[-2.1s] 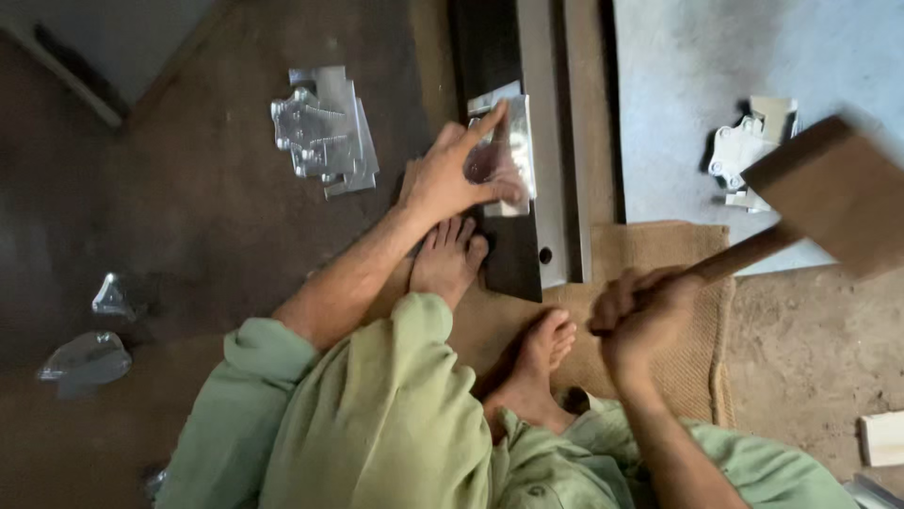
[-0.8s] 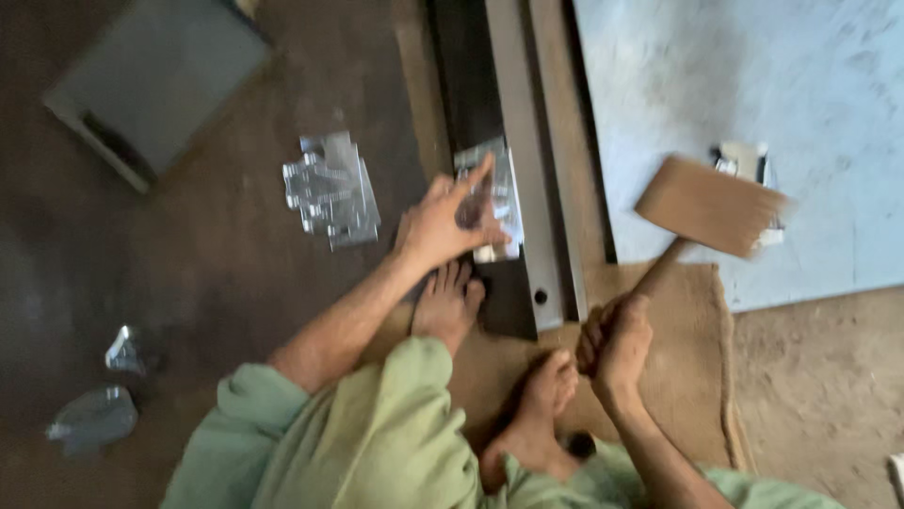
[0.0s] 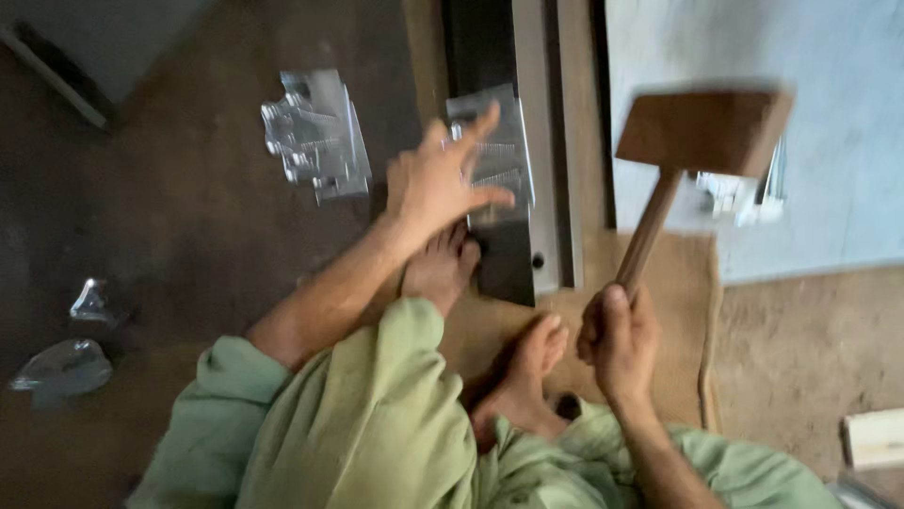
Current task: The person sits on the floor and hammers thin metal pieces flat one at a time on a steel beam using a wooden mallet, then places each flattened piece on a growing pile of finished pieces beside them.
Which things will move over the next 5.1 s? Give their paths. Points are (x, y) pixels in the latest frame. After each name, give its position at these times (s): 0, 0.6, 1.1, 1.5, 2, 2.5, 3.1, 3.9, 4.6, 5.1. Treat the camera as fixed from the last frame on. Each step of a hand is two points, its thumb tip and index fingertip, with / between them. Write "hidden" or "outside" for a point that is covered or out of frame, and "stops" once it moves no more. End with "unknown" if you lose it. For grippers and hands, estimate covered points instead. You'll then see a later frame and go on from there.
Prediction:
wooden mallet: (685, 158) (865, 279) (704, 134) (763, 165) (642, 99) (806, 167) (673, 175) (621, 160) (674, 210) (645, 267)
stack of thin shiny metal plates: (492, 156) (489, 153) (489, 157) (493, 163) (497, 152) (503, 162) (497, 163) (491, 163) (501, 159) (568, 228)
left hand: (510, 215)/(497, 115) (512, 204)/(496, 102) (509, 208)/(498, 102) (514, 214)/(503, 109) (521, 201)/(509, 84) (533, 187)/(516, 90) (532, 185)/(517, 83) (503, 190)/(494, 111) (500, 185)/(491, 105) (552, 230)/(570, 192)
right hand: (613, 304)/(598, 323) (693, 358)/(671, 368) (626, 291)/(607, 305) (643, 306)/(620, 318) (638, 254)/(623, 273) (676, 319)/(648, 339) (633, 300)/(615, 328) (614, 306)/(635, 299) (665, 319)/(659, 361) (547, 259)/(588, 183)

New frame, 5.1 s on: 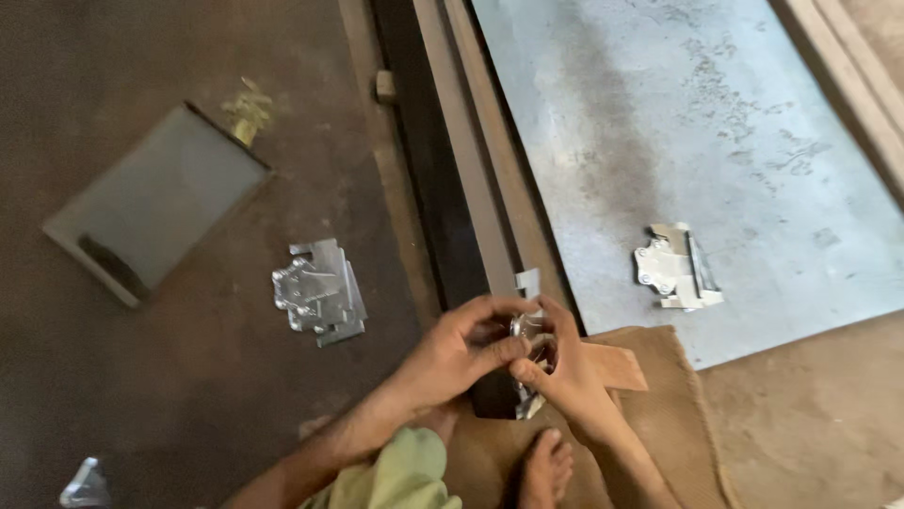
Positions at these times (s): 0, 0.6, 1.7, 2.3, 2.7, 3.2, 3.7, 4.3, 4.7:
stack of thin shiny metal plates: (530, 339) (509, 350) (511, 334) (505, 339) (496, 331) (593, 301) (673, 248) (657, 238) (657, 238)
stack of thin shiny metal plates: (314, 290) (314, 290) (314, 290) (314, 290) (314, 290) (314, 290) (314, 290) (307, 284) (453, 287)
left hand: (514, 341)/(522, 311) (501, 364)/(509, 330) (492, 339)/(493, 313) (477, 344)/(475, 325) (458, 333)/(447, 306) (548, 348)/(571, 330) (392, 307)/(369, 273) (310, 278)/(263, 272) (444, 296)/(428, 281)
right hand: (518, 367)/(542, 303) (506, 382)/(508, 312) (496, 359)/(532, 300) (484, 366)/(542, 302) (514, 352)/(545, 302) (612, 343)/(604, 327) (671, 265)/(671, 271) (647, 303)/(642, 303) (527, 300)/(524, 281)

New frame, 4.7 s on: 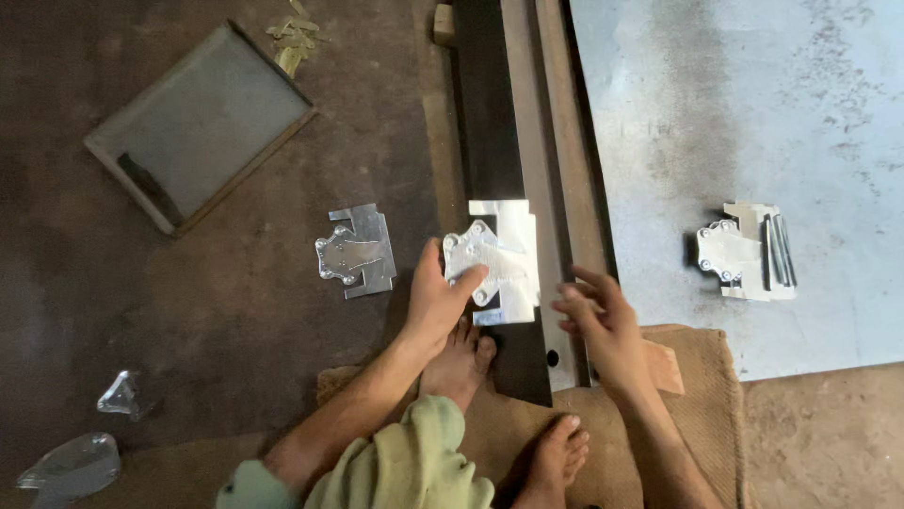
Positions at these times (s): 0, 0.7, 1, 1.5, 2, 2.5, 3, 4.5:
wooden mallet: (661, 370) (661, 370) (635, 363) (877, 433) (593, 289) (626, 267) (774, 370) (657, 305)
stack of thin shiny metal plates: (494, 263) (503, 288) (507, 290) stops
left hand: (485, 271)/(470, 252) (519, 335)/(502, 248) (522, 338)/(503, 251) (522, 337)/(503, 251) (523, 332)/(506, 242) (521, 325)/(505, 244) (521, 326)/(504, 242) (528, 336)/(517, 240)
right hand: (573, 294)/(573, 272) (540, 301)/(540, 274) (620, 375)/(647, 345) (719, 495)/(730, 488) (613, 396)/(626, 399) (612, 360)/(613, 353) (662, 402)/(633, 433) (641, 390)/(617, 419)

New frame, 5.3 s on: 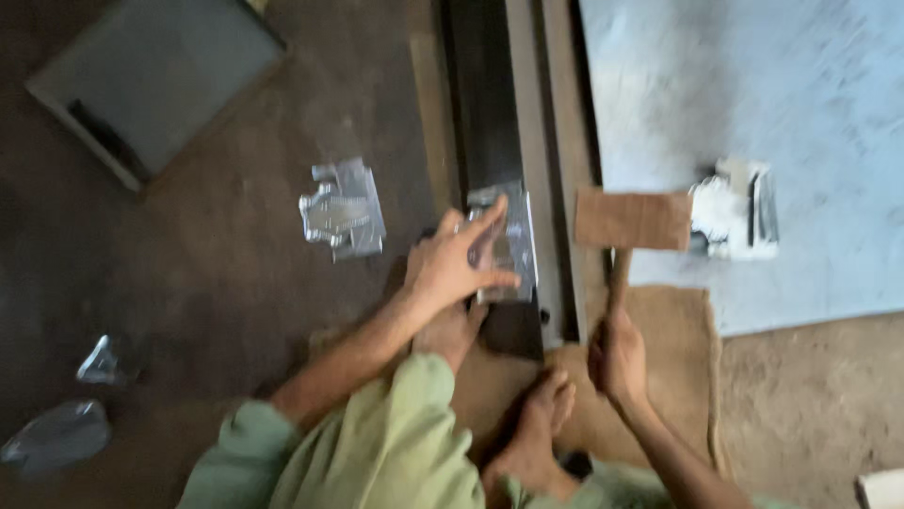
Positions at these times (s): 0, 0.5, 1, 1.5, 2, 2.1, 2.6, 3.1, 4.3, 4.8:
wooden mallet: (630, 236) (850, 342) (832, 454) (694, 291) (803, 273) (664, 296) (830, 249) (640, 224) (818, 165) (784, 250)
left hand: (518, 287)/(504, 195) (519, 289)/(497, 203) (519, 287)/(503, 198) (522, 284)/(507, 188) (528, 270)/(509, 180) (531, 274)/(512, 175) (533, 259)/(520, 176) (521, 267)/(514, 177) (523, 239)/(521, 173) (530, 242)/(520, 165)
right hand: (626, 310)/(607, 349) (702, 415)/(683, 395) (760, 401)/(716, 423) (632, 370)/(620, 375) (625, 345)/(609, 363) (633, 365)/(616, 388) (686, 361)/(646, 381) (615, 326)/(610, 349) (732, 312)/(695, 343) (665, 324)/(636, 346)

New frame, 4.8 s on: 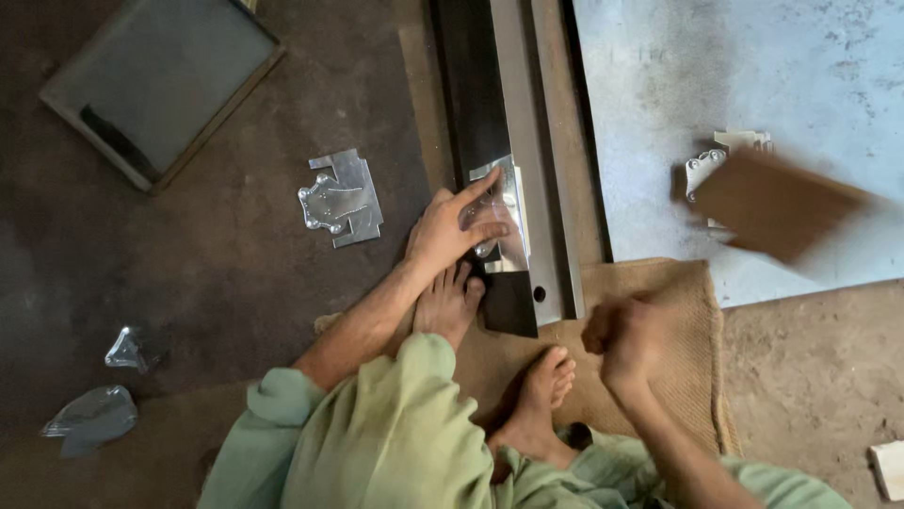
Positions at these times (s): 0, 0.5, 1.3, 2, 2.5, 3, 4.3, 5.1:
wooden mallet: (760, 219) (704, 192) (648, 269) (608, 325) stops
stack of thin shiny metal plates: (497, 215) (500, 216) (571, 266) (556, 282) (543, 276) (550, 276) (527, 271) (601, 226)
left hand: (519, 225)/(506, 153) (521, 227)/(507, 151) (551, 276)/(568, 249) (537, 293)/(553, 267) (515, 279)/(531, 256) (513, 280)/(527, 256) (484, 257)/(482, 224) (551, 279)/(584, 272)
right hand: (652, 296)/(627, 319) (638, 300)/(609, 327) (543, 299)/(581, 236) (536, 312)/(531, 253) (541, 316)/(539, 249) (518, 303)/(564, 244) (526, 301)/(564, 251) (623, 264)/(620, 266)

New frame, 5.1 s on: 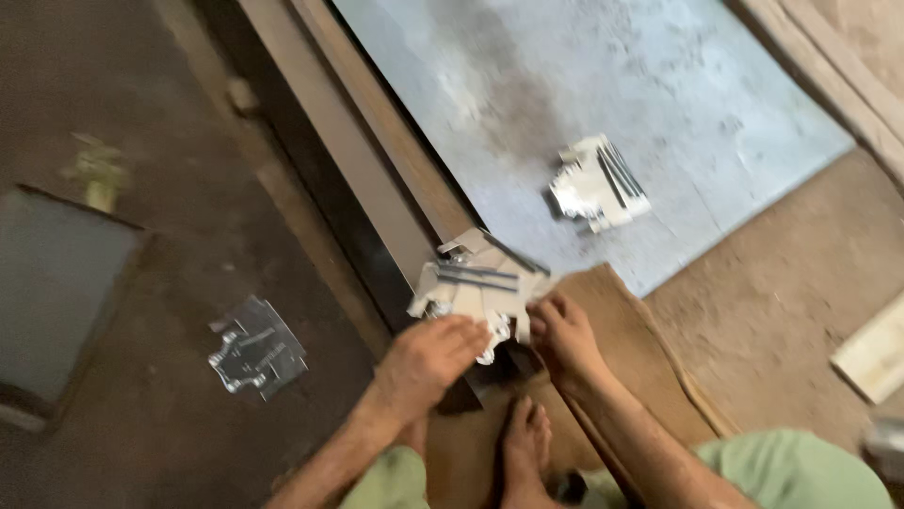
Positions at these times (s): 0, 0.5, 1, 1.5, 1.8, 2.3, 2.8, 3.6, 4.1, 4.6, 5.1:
wooden mallet: (548, 360) (548, 360) (548, 360) (548, 360) (548, 360) (548, 360) (548, 360) (692, 336) (488, 287) (447, 261) (488, 293)
stack of thin shiny metal plates: (480, 290) (482, 286) (562, 195) (598, 168) (588, 179) stops
stack of thin shiny metal plates: (258, 348) (258, 348) (258, 348) (258, 348) (284, 325) (399, 311) stops
left hand: (462, 352)/(487, 334) (462, 338)/(480, 327) (410, 339)/(388, 288) (286, 342)/(199, 367) (276, 324)/(246, 327) (385, 323)/(358, 309) (436, 353)/(380, 283) stops
right hand: (534, 300)/(534, 302) (545, 307)/(525, 289) (593, 227)/(586, 225) (620, 188)/(610, 197) (595, 221)/(612, 216) (438, 298)/(429, 276) (437, 306)/(429, 278) (588, 389)/(584, 407) (540, 364)/(551, 372) (512, 338)/(526, 344) (531, 365)/(541, 374)

